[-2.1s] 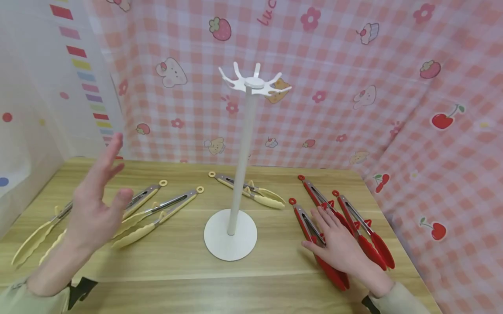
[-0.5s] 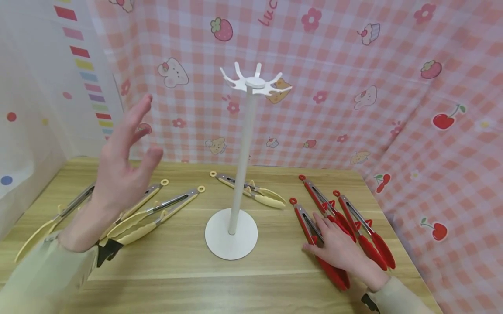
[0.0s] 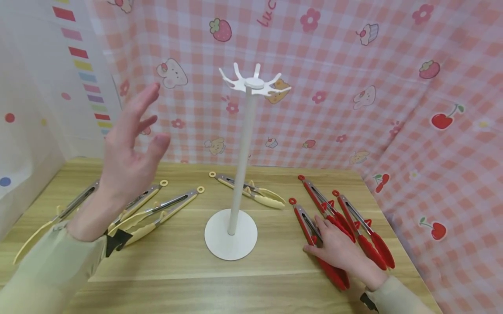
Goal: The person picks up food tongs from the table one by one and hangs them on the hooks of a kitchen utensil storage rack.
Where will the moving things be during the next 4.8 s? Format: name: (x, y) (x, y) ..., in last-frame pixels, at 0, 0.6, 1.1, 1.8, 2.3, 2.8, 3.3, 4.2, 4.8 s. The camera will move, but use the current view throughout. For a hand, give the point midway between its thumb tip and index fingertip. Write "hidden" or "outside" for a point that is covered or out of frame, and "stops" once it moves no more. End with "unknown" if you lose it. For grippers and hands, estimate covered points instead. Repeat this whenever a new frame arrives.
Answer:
red silicone-tipped tongs: (317, 243) (317, 243) (317, 243) (318, 243) (320, 239) (316, 228) (314, 219) (301, 202) (297, 190)
left hand: (167, 112) (177, 98) (197, 89) (225, 86) (237, 85) (243, 90) stops
right hand: (305, 229) (306, 229) (305, 230) (306, 229) (310, 226) (307, 215) (306, 207) (294, 195) (291, 187)

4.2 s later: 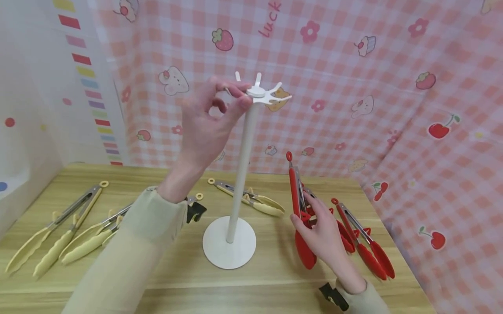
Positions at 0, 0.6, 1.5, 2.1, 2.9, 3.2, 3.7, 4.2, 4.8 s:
red silicone-tipped tongs: (301, 208) (297, 197) (296, 185) (299, 175) (302, 168) (302, 167) (300, 164) (297, 163) (295, 163)
right hand: (294, 202) (291, 193) (290, 185) (293, 176) (295, 172) (296, 171) (294, 169) (291, 168) (290, 167)

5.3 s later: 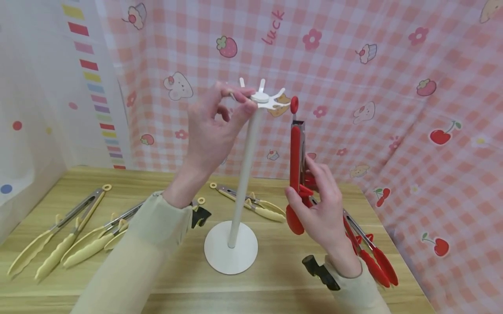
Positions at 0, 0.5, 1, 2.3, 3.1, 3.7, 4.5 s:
red silicone-tipped tongs: (296, 167) (295, 167) (294, 167) (284, 165) (279, 165) (274, 164) (270, 162)
right hand: (291, 171) (290, 171) (289, 172) (278, 171) (271, 172) (266, 173) (262, 170)

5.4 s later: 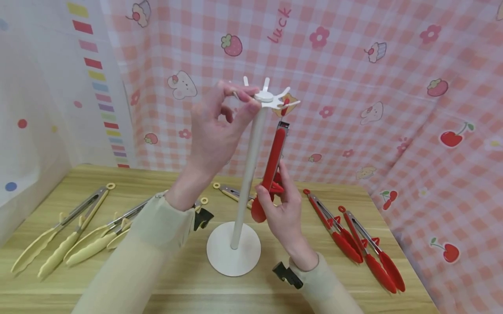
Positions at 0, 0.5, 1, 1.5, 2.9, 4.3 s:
red silicone-tipped tongs: (273, 162) (275, 160) (274, 160) (272, 160) (263, 148) (263, 148)
right hand: (265, 170) (267, 170) (266, 172) (266, 173) (281, 176) (305, 194)

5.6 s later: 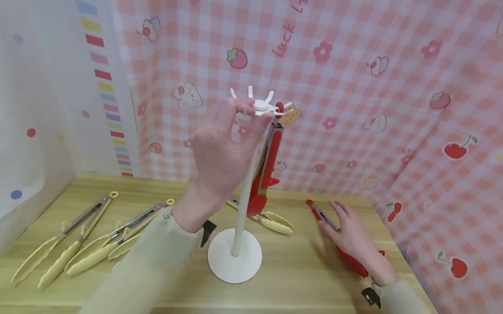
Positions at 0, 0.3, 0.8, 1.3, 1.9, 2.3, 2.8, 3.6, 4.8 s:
left hand: (260, 114) (261, 114) (263, 114) (263, 112) (254, 106) (256, 111) (261, 112) stops
right hand: (320, 209) (321, 209) (322, 209) (321, 212) (322, 214) (322, 215) (323, 219) (325, 229) (325, 229)

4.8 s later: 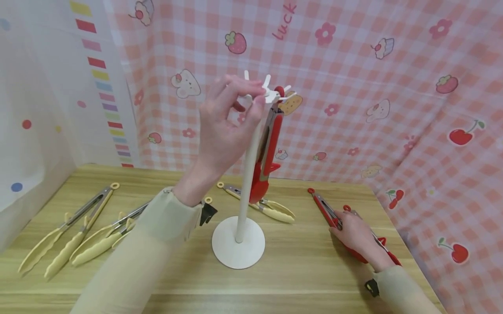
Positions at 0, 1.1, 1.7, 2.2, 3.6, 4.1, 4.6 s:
red silicone-tipped tongs: (338, 224) (338, 221) (334, 209) (332, 198) (325, 188) (325, 184) (322, 178)
right hand: (327, 218) (328, 214) (326, 203) (326, 195) (320, 190) (319, 188) (317, 184)

